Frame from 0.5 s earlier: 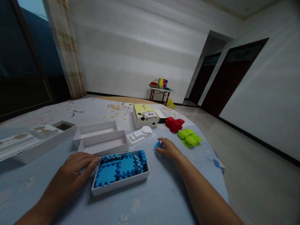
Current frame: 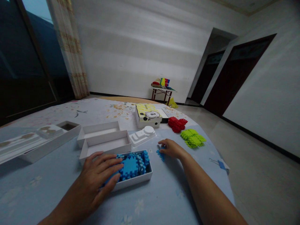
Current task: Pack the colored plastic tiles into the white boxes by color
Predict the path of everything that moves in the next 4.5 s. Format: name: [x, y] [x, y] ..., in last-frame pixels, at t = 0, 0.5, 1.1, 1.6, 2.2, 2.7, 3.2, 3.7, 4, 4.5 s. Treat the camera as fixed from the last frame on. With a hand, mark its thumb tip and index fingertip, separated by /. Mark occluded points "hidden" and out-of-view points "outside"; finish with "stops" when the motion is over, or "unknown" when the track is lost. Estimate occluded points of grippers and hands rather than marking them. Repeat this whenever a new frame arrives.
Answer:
blue plastic tile: [161, 153] [160, 147] [138, 152] [137, 154] [135, 155] [135, 155] [134, 157] hidden hidden hidden
left hand: [119, 179]/[126, 166] [126, 184]/[132, 173] [125, 183]/[131, 174] [124, 182]/[130, 174] [113, 173]/[121, 167] [121, 180]/[126, 170] [121, 180]/[125, 171] [109, 169]/[116, 158] [106, 179]/[115, 160] [109, 176]/[116, 158]
right hand: [160, 151]/[157, 144] [164, 145]/[163, 145] [143, 149]/[141, 149] [141, 151]/[139, 151] [139, 153]/[136, 152] [140, 154]/[138, 155] [134, 157]/[132, 157] [137, 156]/[134, 153] [134, 169]/[131, 154] [134, 165]/[131, 152]

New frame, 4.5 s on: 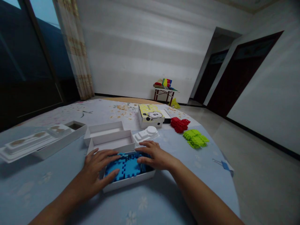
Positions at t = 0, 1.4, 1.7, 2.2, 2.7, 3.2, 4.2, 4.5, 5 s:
white molded plastic insert: [146, 135] [144, 137] [150, 140] [160, 148] [165, 149] [163, 151] [125, 157] [128, 162] [130, 163]
left hand: [115, 173]/[120, 157] [111, 165]/[112, 160] [110, 165]/[112, 161] [108, 163]/[111, 158] [111, 162]/[113, 158] [111, 160]/[113, 158] [99, 155]/[109, 152] [104, 157]/[113, 151] [113, 167]/[117, 150]
right hand: [137, 163]/[135, 151] [152, 137]/[147, 128] [155, 146]/[157, 135] [161, 154]/[160, 138] [164, 161]/[163, 143] [173, 147]/[160, 140] [132, 162]/[131, 145] [138, 165]/[133, 149] [141, 166]/[136, 150]

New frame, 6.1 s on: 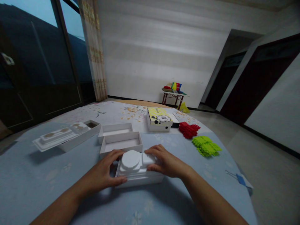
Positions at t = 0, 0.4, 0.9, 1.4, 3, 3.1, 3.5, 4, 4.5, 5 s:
white box of blue tiles: [140, 179] [141, 181] [142, 178] [144, 177] [167, 141] [167, 141] [171, 144] [153, 124] [142, 112] [144, 118]
white molded plastic insert: [138, 164] [138, 164] [138, 164] [137, 163] [157, 130] [157, 130] [162, 135] [147, 118] [137, 106] [142, 111]
left hand: [126, 178]/[129, 155] [125, 177]/[129, 154] [123, 179]/[127, 153] [123, 180]/[126, 152] [155, 141]/[139, 129] [156, 142]/[140, 130] [158, 147]/[143, 133] unknown
right hand: [148, 172]/[145, 154] [149, 168]/[147, 150] [151, 171]/[149, 151] [151, 173]/[149, 150] [189, 139]/[190, 131] [191, 137]/[192, 130] [190, 142]/[189, 137] [187, 147]/[184, 142] [185, 148]/[182, 143] [185, 149]/[181, 143]

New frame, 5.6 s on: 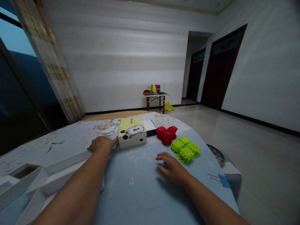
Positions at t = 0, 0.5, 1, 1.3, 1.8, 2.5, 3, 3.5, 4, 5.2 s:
white box of blue tiles: [110, 138] [112, 139] [114, 141] [112, 147] stops
white molded plastic insert: [109, 131] [111, 132] [113, 134] [112, 136] stops
pile of green tiles: [185, 149] [185, 149] [185, 149] [185, 149] [183, 150] [182, 149] [175, 157] [138, 185] [129, 200] [124, 205]
right hand: [159, 168]/[155, 160] [159, 168]/[154, 160] [181, 141]/[179, 137] [187, 134]/[186, 138] [179, 141]/[178, 136] [179, 141]/[178, 136] [173, 147]/[173, 141] [141, 167]/[144, 156] [140, 170]/[142, 161] [117, 221]/[112, 214]

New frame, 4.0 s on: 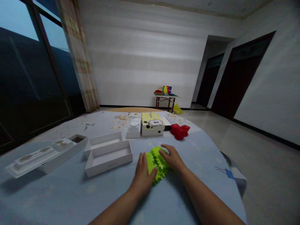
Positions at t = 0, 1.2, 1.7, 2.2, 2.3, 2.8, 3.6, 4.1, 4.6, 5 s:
empty white box: [110, 157] [110, 157] [110, 157] [110, 157] [110, 157] [108, 163] [105, 147] stops
empty white box: [104, 142] [104, 142] [104, 142] [104, 141] [99, 140] [117, 139] [133, 155] [125, 163] [115, 164] [114, 164]
left hand: [156, 168]/[144, 154] [95, 152]/[94, 147] [87, 151]/[85, 151] [88, 146]/[85, 149] [82, 145]/[81, 150] [91, 146]/[95, 144] [110, 162]/[113, 162] [103, 167]/[106, 165] [96, 165]/[97, 162] unknown
right hand: [161, 150]/[161, 145] [146, 178]/[142, 174] [148, 174]/[144, 168] [147, 173]/[143, 165] [145, 174]/[140, 167] [117, 178]/[115, 167] [162, 155]/[158, 149] [163, 158]/[159, 151] stops

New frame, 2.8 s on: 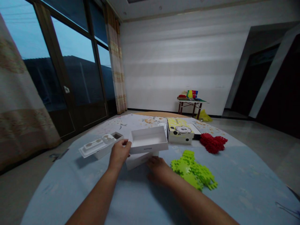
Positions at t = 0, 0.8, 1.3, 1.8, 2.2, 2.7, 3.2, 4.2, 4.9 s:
empty white box: [141, 159] [139, 145] stops
empty white box: [149, 139] [163, 157] [155, 163] [145, 162] [145, 162] [144, 163] [145, 162] [149, 165] [151, 168]
left hand: [129, 142]/[131, 141] [143, 159]/[145, 160] [137, 162]/[139, 161] [131, 159]/[131, 157] unknown
right hand: [148, 176]/[146, 165] [193, 164]/[187, 157] [194, 168]/[189, 159] [195, 168]/[190, 159] [196, 168]/[191, 159] [194, 168]/[189, 159] [181, 187]/[176, 170] [185, 186]/[179, 175] [183, 185]/[180, 166]

